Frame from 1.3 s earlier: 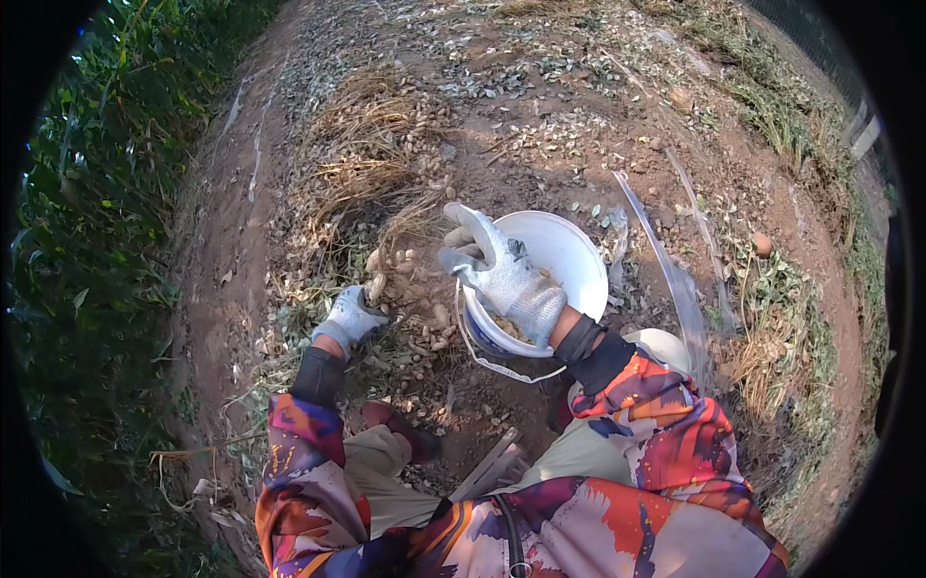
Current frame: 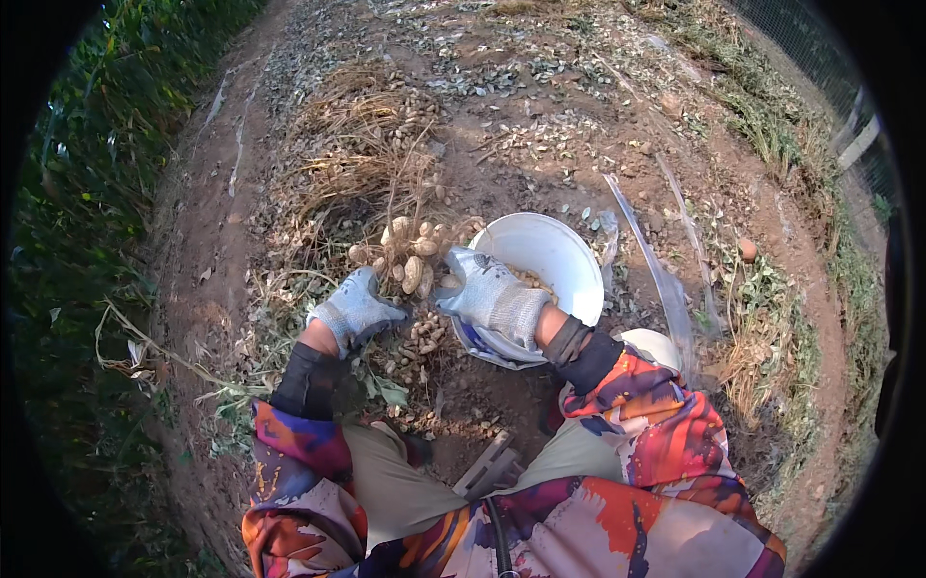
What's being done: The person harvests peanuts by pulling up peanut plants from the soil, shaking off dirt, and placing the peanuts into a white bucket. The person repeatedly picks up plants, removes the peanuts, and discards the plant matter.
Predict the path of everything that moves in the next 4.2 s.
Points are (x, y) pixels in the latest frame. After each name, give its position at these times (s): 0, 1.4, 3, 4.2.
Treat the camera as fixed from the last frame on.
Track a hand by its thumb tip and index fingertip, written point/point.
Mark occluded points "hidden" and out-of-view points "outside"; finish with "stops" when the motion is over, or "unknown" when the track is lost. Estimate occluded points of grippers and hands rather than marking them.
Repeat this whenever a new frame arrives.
leafy peanut plant with long dry stalk: (369, 306) (371, 311) (353, 324) (346, 344)
left hand: (407, 313)/(405, 280) (356, 307)/(382, 309) (411, 346)/(427, 316) (397, 364)/(418, 322)
right hand: (432, 293)/(435, 265) (414, 319)/(410, 302) (490, 297)/(477, 269) (460, 320)/(456, 316)

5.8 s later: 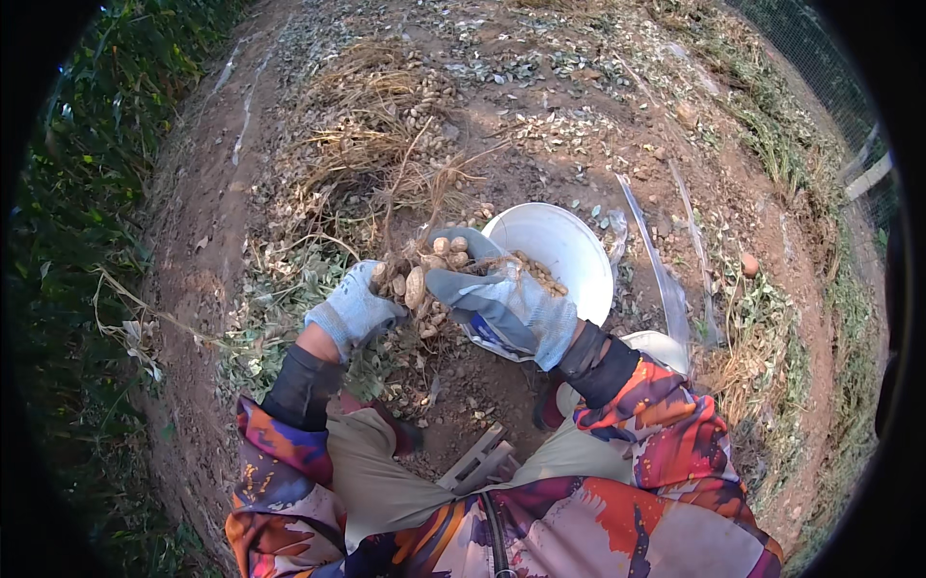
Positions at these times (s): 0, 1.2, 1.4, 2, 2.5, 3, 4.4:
leafy peanut plant with long dry stalk: (369, 296) (375, 299) (373, 299) (388, 298) (373, 296) (368, 301) (358, 319)
left hand: (410, 310)/(416, 283) (431, 311)/(425, 297) (435, 302)/(428, 288) (453, 305)/(440, 292) (436, 314)/(429, 294) (435, 321)/(427, 305) (416, 346)/(419, 332)
right hand: (433, 279)/(434, 251) (547, 262)/(552, 236) (482, 281)/(495, 263) (485, 286)/(509, 249) (502, 285)/(492, 278) (593, 217)/(593, 207) (535, 271)/(536, 245)

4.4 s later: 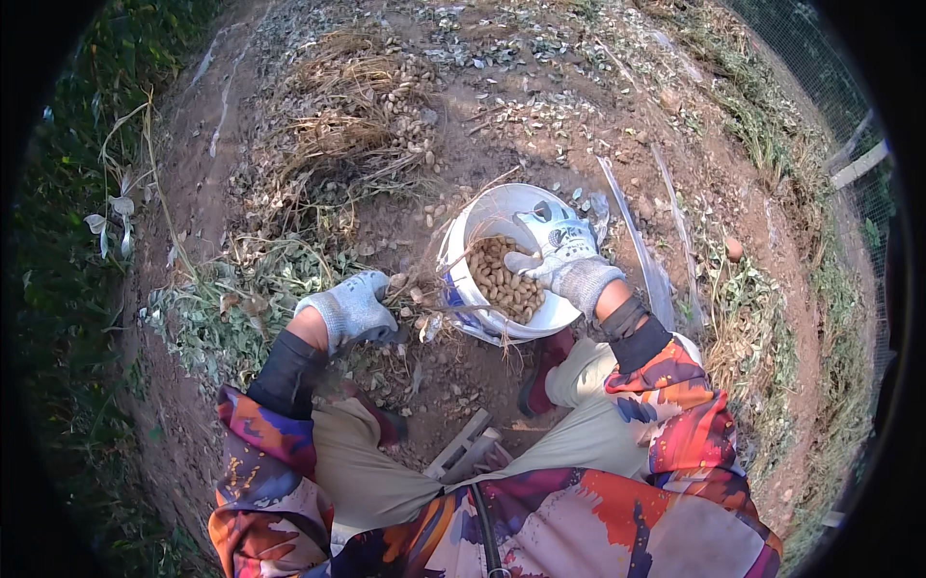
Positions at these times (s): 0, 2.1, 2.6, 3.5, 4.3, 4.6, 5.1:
leafy peanut plant with long dry stalk: (333, 306) (349, 299) (344, 307) (322, 305) (343, 329) (361, 313) (361, 309)
left hand: (393, 333)/(395, 318) (419, 307)/(415, 288) (426, 305)/(422, 289) (361, 298)/(404, 232) (345, 322)/(362, 321) (372, 328)/(386, 315) (378, 323)/(399, 297)
right hand: (515, 253)/(516, 226) (482, 260)/(474, 271) (455, 291)/(456, 259) (425, 341)/(428, 295) (412, 378)/(419, 344) (409, 343)/(416, 314) (428, 328)/(427, 324)

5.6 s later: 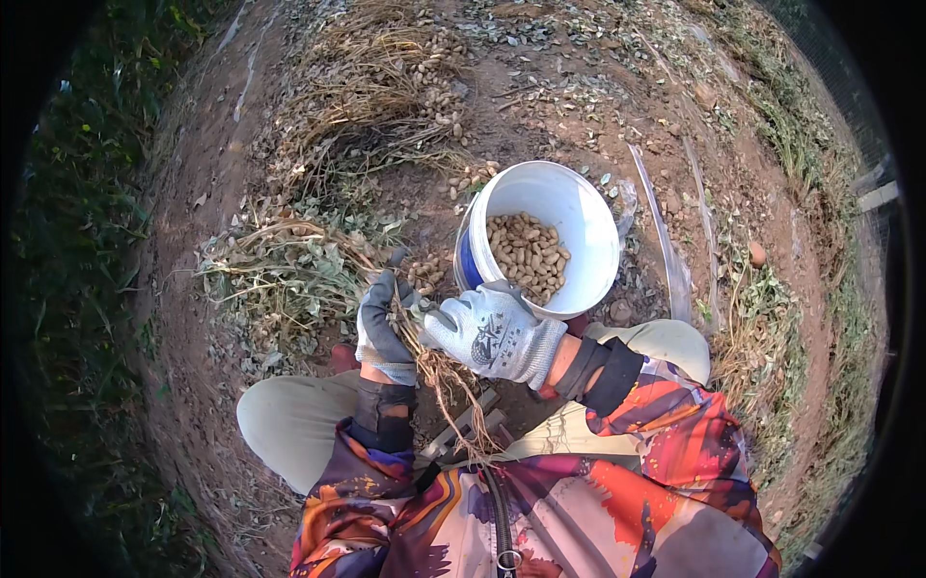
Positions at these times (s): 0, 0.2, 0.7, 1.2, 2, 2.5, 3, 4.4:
leafy peanut plant with long dry stalk: (369, 282) (369, 286) (363, 297) (449, 202) (471, 203) (750, 147) hidden hidden
left hand: (387, 279)/(401, 255) (377, 276)/(388, 252) (363, 288)/(386, 269) (400, 237)/(438, 235) (518, 269)/(509, 282) (512, 314)/(511, 314) (381, 337)/(367, 329) (402, 300)/(395, 282)
right hand: (451, 341)/(441, 323) (465, 323)/(466, 310) (533, 227)/(548, 195) (507, 281)/(498, 281) (535, 283)/(525, 288) (755, 198)/(739, 183) (817, 231)/(813, 222) (657, 148)/(642, 145)

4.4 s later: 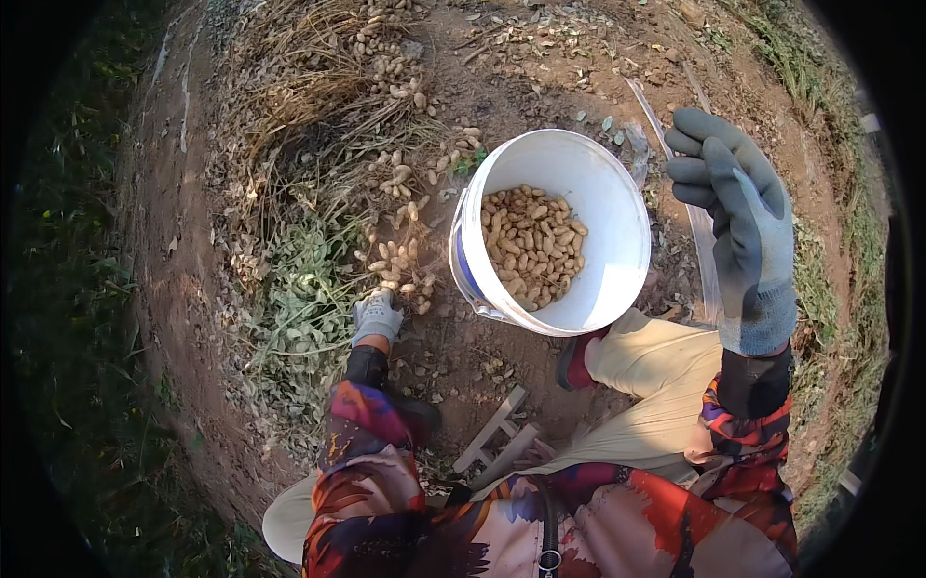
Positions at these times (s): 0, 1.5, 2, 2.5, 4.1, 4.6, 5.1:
white bucket with blue label: (550, 231) (550, 231) (550, 231) (550, 231) (550, 231) (541, 235) (529, 232)
bushy peanut plant with pod cluster: (340, 296) (382, 311) (388, 334) (380, 358) (261, 218) (110, 334) (119, 405)
left hand: (400, 313)/(388, 293) (340, 272)/(354, 314) (460, 361)/(451, 311) (410, 361)/(419, 334) (334, 233)/(380, 202) (141, 313)/(142, 287) (120, 394)/(116, 373)
right hand: (723, 139)/(689, 123) (492, 281)/(471, 278) (538, 296)/(508, 273) (546, 285)/(521, 271) (416, 296)/(416, 285) (511, 326)/(520, 278) (476, 320)/(488, 289)

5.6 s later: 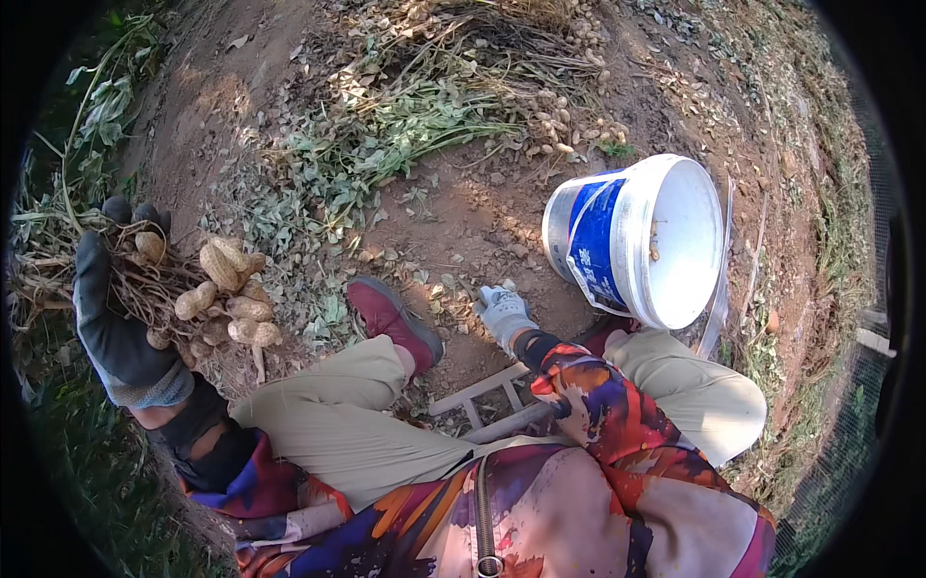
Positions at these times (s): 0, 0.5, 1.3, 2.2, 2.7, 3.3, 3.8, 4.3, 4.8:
white bucket with blue label: (637, 241) (637, 241) (637, 241) (627, 221) (557, 230) (560, 237) stops
bushy peanut plant with pod cluster: (101, 260) (91, 291) (86, 298) (85, 215) (219, 63) (459, 19) (541, 40) (527, 40) (538, 53)
left hand: (85, 274)/(91, 230) (76, 292)/(92, 244) (73, 290)/(84, 262) (114, 143)/(133, 108) (297, 31)/(328, 9) (535, 105)/(542, 89) (587, 135)/(587, 130) (578, 143)/(577, 146) (567, 166)/(568, 167)
right hand: (481, 306)/(485, 299) (479, 302)/(484, 303) (471, 309)/(481, 305) (609, 293)/(618, 274) (516, 333)/(529, 300) (561, 314)/(563, 174) (573, 269)/(571, 225) (581, 249)/(572, 225) (568, 237)/(560, 213)

